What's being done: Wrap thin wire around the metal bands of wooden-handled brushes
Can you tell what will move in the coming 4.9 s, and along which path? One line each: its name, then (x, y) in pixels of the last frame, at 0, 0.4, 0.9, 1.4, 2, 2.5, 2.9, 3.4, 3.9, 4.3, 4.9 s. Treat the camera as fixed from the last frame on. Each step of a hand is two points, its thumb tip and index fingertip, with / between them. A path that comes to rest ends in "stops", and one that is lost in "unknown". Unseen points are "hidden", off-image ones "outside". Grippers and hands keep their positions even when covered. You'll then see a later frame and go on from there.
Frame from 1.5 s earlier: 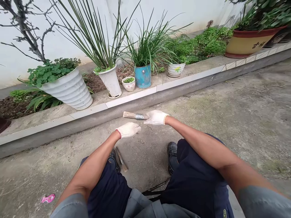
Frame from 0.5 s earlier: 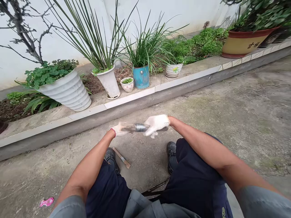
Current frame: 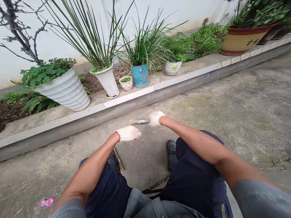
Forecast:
wooden brush with shiny wire-wrapped band: (143, 122) (141, 140) (136, 117) (146, 138) (138, 127) (141, 118) (137, 129) (140, 112) (146, 138) (137, 115) (145, 124)
slim brown wooden brush with dull band: (119, 160) (120, 159) (122, 155) (121, 158) (122, 158) (123, 155) (121, 159) (121, 159) (124, 155) (123, 157) (124, 158)
thin wire: (139, 139) (133, 134) (139, 138) (133, 135) (136, 130) (138, 126) (138, 124) (137, 121) (138, 130) (139, 138) hidden
left hand: (141, 134)/(135, 140) (134, 130)/(129, 134) (140, 132)/(136, 138) (136, 129)/(131, 134) (133, 128)/(130, 131) (138, 133)/(135, 139) (132, 129)/(129, 132) (138, 134)/(136, 140) (137, 129)/(133, 135) (139, 132)/(135, 138) (138, 126)/(133, 132)
right hand: (150, 127)/(152, 124) (152, 146)/(153, 141) (140, 123)/(145, 121) (156, 138)/(155, 136) (143, 136)/(146, 133) (150, 122)/(150, 121) (145, 138)/(147, 134) (145, 118)/(148, 117) (155, 139)/(155, 136) (143, 120)/(147, 118) (153, 128)/(153, 126)

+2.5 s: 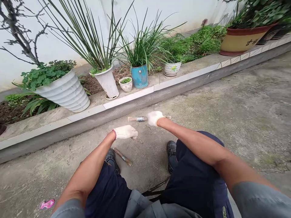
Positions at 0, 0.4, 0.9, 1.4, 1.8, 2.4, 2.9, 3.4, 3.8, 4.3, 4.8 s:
wooden brush with shiny wire-wrapped band: (141, 119) (137, 130) (140, 113) (146, 139) (137, 116) (145, 125) (138, 129) (139, 114) (140, 130) (139, 117) (145, 143)
slim brown wooden brush with dull band: (123, 157) (121, 161) (121, 160) (124, 157) (123, 159) (124, 160) (123, 160) (129, 157) (126, 155) (120, 157) (120, 157)
thin wire: (138, 127) (138, 125) (137, 122) (138, 131) (139, 139) hidden hidden (138, 121) (138, 122) (138, 124) hidden
left hand: (138, 134)/(135, 140) (132, 130)/(129, 134) (138, 135)/(135, 141) (137, 130)/(133, 137) (139, 133)/(135, 140) (138, 127)/(133, 133) (133, 127)/(130, 131) (139, 128)/(135, 134) (136, 126)/(134, 130) (142, 131)/(137, 138) (136, 129)/(132, 135)
right hand: (150, 123)/(150, 122) (144, 139)/(147, 136) (145, 119)/(148, 118) (155, 140)/(155, 137) (143, 121)/(147, 119) (153, 129)/(153, 127) (148, 138)/(149, 134) (146, 120)/(148, 118) (150, 138)/(153, 135) (147, 124)/(149, 120) (157, 146)/(157, 140)

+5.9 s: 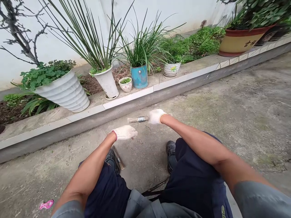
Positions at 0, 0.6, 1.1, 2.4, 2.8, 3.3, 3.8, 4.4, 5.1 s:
wooden brush with shiny wire-wrapped band: (141, 119) (144, 135) (137, 128) (139, 122) (140, 143) (136, 117) (145, 144) (141, 142) (137, 125)
thin wire: (138, 127) hidden hidden (139, 130) (139, 128) (139, 125) (138, 138) stops
left hand: (137, 134)/(133, 140) (134, 133)/(130, 136) (132, 130)/(130, 130) (140, 136)/(135, 142) (133, 133)/(132, 129) (141, 137)/(137, 142) (136, 133)/(135, 132) (134, 131)/(130, 135) (138, 133)/(135, 137)
right hand: (149, 123)/(151, 120) (154, 138)/(155, 135) (144, 135)/(149, 132) (147, 127)/(149, 125) (150, 149)/(152, 144) (141, 124)/(145, 123) (155, 146)/(155, 142) (152, 146)/(154, 142) (145, 133)/(150, 129)

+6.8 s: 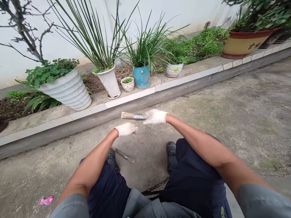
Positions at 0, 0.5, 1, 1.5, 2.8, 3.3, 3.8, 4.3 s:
wooden brush with shiny wire-wrapped band: (138, 117) (145, 130) (140, 137) (138, 119) (147, 143) (138, 131) (140, 124) (142, 139)
slim brown wooden brush with dull band: (125, 156) (125, 156) (124, 158) (124, 160) (129, 156) (128, 159) (127, 163) (129, 164)
thin wire: (138, 124) (141, 139) (141, 132) (141, 126) hidden hidden (143, 130) hidden
left hand: (139, 129)/(135, 134) (142, 135)/(136, 139) unknown
right hand: (144, 124)/(149, 122) (153, 133)/(153, 130) (151, 143)/(152, 139) (145, 124)/(148, 122) (158, 143)/(157, 139) (147, 137)/(150, 135) (148, 129)/(148, 126) (153, 144)/(155, 140)

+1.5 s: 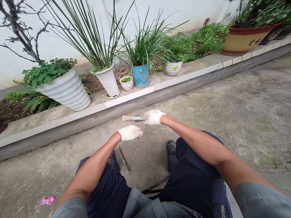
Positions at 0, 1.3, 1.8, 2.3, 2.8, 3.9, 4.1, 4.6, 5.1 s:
wooden brush with shiny wire-wrapped band: (137, 119) (147, 142) (138, 130) (140, 124) (142, 139) (146, 126) (137, 115) (147, 139) (138, 133)
slim brown wooden brush with dull band: (123, 160) (129, 155) (128, 159) (127, 163) (129, 164) (129, 164) (130, 166) (131, 166) (130, 163)
thin wire: (140, 125) hidden hidden (142, 129) hidden hidden (139, 139) (138, 134) (138, 129)
right hand: (144, 123)/(147, 121) (158, 142)/(157, 138) (147, 137)/(149, 134) (147, 128)/(148, 125) (152, 144)/(154, 139) (155, 129)/(154, 126) (144, 121)/(148, 119) (158, 138)/(157, 135) (148, 139)/(151, 135)

